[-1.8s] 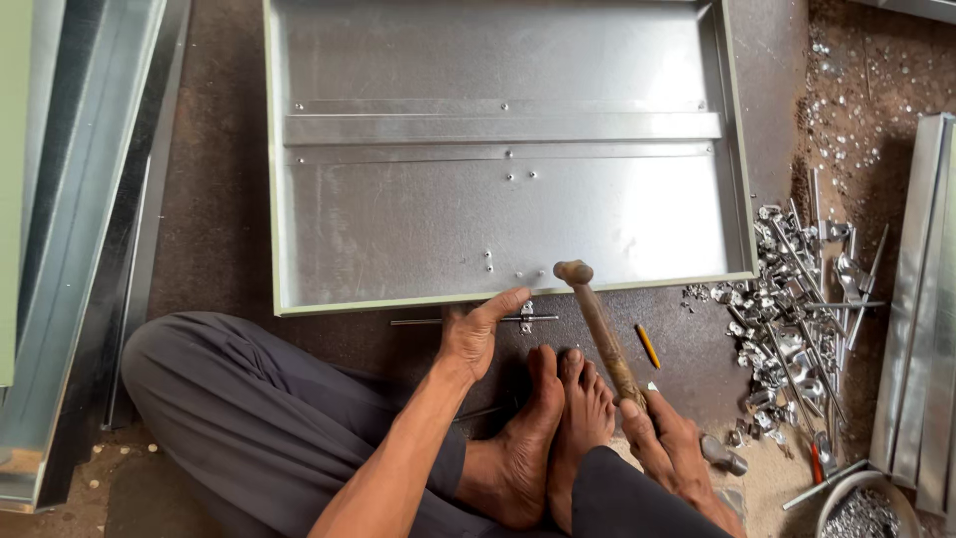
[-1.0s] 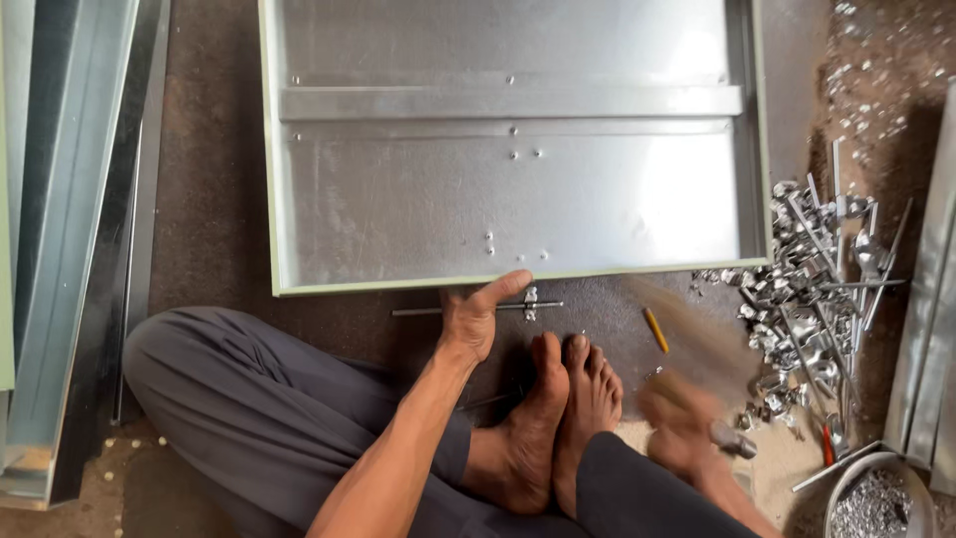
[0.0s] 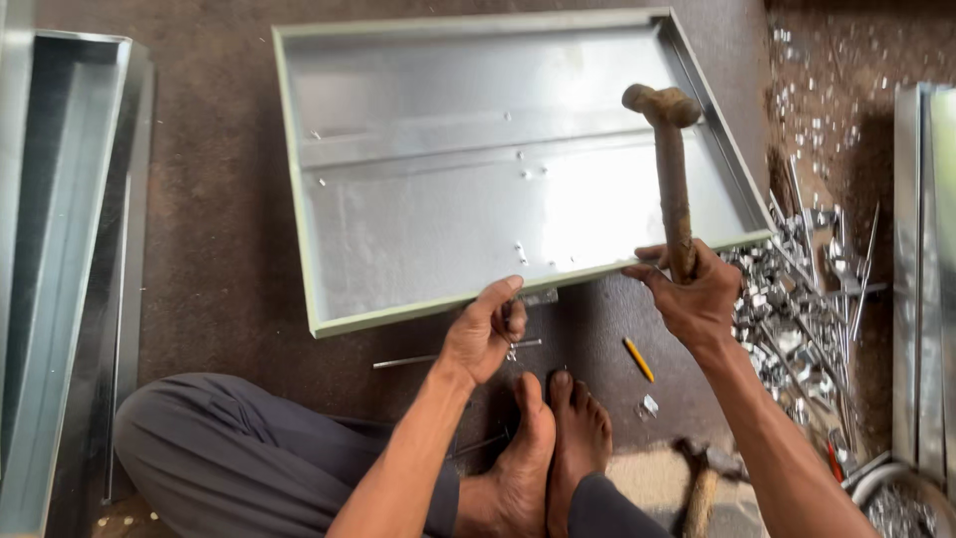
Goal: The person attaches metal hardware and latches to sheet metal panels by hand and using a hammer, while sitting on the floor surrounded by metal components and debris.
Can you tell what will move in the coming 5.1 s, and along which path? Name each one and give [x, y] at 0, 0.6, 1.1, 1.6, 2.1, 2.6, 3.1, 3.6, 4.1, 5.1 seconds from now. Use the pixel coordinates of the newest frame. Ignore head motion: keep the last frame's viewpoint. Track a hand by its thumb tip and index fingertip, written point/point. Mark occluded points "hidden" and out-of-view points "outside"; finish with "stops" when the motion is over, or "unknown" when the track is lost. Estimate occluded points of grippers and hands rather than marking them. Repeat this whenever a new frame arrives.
green-edged sheet metal panel: [515, 157] [537, 131] [535, 137] [544, 137] [561, 133] [561, 133] [561, 133] [561, 133] [561, 133] [595, 124]
wooden-handled ball-peen hammer: [674, 187] [684, 298] [624, 311] [715, 356] [741, 342] [791, 372] stops
small shiny metal latch bracket: [648, 407] [648, 407] [648, 407] [648, 407] [651, 371] [654, 336] [631, 306] [625, 291] [611, 305] [631, 272]
left hand: [514, 283]/[511, 295] [519, 296]/[511, 279] [514, 294]/[503, 274] [512, 283]/[499, 290] [687, 384]/[681, 378] [655, 353]/[660, 339] [632, 319]/[628, 311] [623, 307]/[622, 299] [601, 313]/[604, 306] [560, 215]/[589, 187]
right hand: [641, 264]/[655, 266] [659, 375]/[644, 384] [643, 391]/[635, 379] [701, 403]/[697, 424] [732, 376]/[731, 361] [691, 294]/[693, 276] [671, 282]/[664, 276] [655, 301]/[655, 295] [645, 316]/[643, 304] [643, 288]/[636, 265]

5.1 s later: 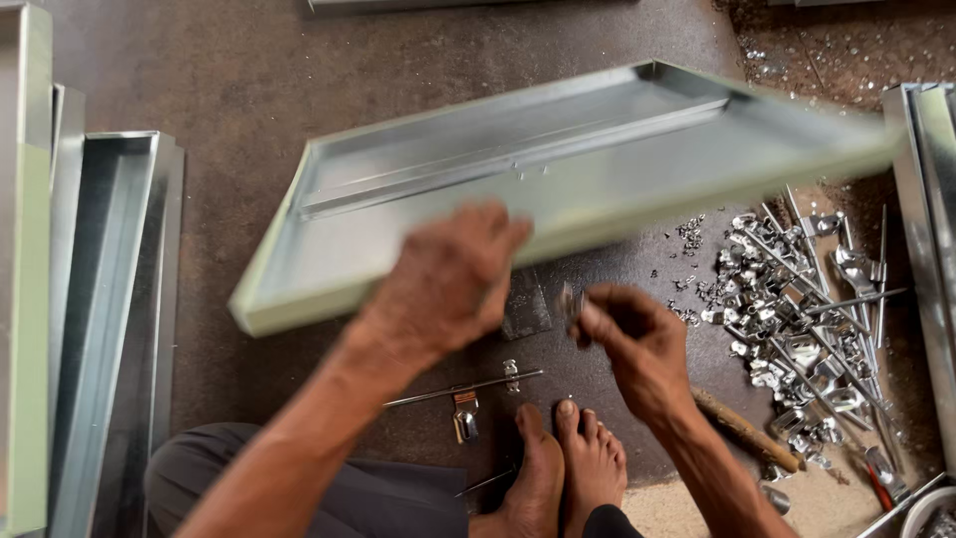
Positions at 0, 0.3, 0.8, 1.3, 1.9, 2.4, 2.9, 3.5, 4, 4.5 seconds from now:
green-edged sheet metal panel: [530, 172] [502, 66] [499, 62] [505, 189] [517, 175] [507, 223] [533, 218] [510, 220] [514, 217] [521, 218]
wooden-handled ball-peen hammer: [720, 415] [720, 415] [720, 415] [720, 415] [720, 415] [720, 415] [683, 395] [643, 430] [675, 426] [576, 366]
small shiny metal latch bracket: [572, 303] [512, 75] [487, 62] hidden hidden hidden hidden hidden hidden hidden
left hand: [494, 258]/[515, 230] [473, 13]/outside [486, 42]/outside [479, 251]/[493, 222] [488, 269]/[489, 262] [516, 371]/[523, 364] [515, 373]/[502, 354] [508, 371]/[501, 359] [516, 369]/[508, 356] [516, 371]/[504, 351]
right hand: [585, 318]/[581, 296] [524, 102]/[526, 86] [492, 65]/[500, 47] [576, 225]/[544, 233] [546, 264]/[536, 263] [605, 346]/[622, 343] [725, 442]/[748, 415] [696, 484]/[722, 467] [695, 496]/[698, 481] [604, 418]/[611, 447]

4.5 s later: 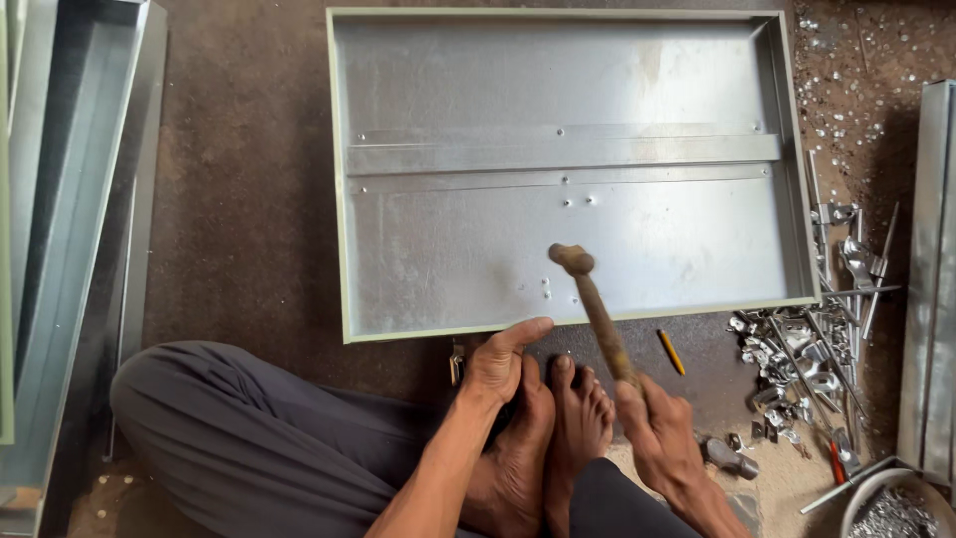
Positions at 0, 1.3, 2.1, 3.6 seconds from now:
green-edged sheet metal panel: [568, 164] [562, 177] [596, 128] [609, 129]
wooden-handled ball-peen hammer: [603, 329] [673, 409] hidden [671, 321]
left hand: [542, 326]/[529, 304] [541, 312]/[538, 312] [526, 226]/[521, 230] [438, 243]/[381, 246]
right hand: [626, 384]/[624, 412] [703, 481]/[715, 472] [542, 335]/[541, 288] [674, 404]/[670, 433]

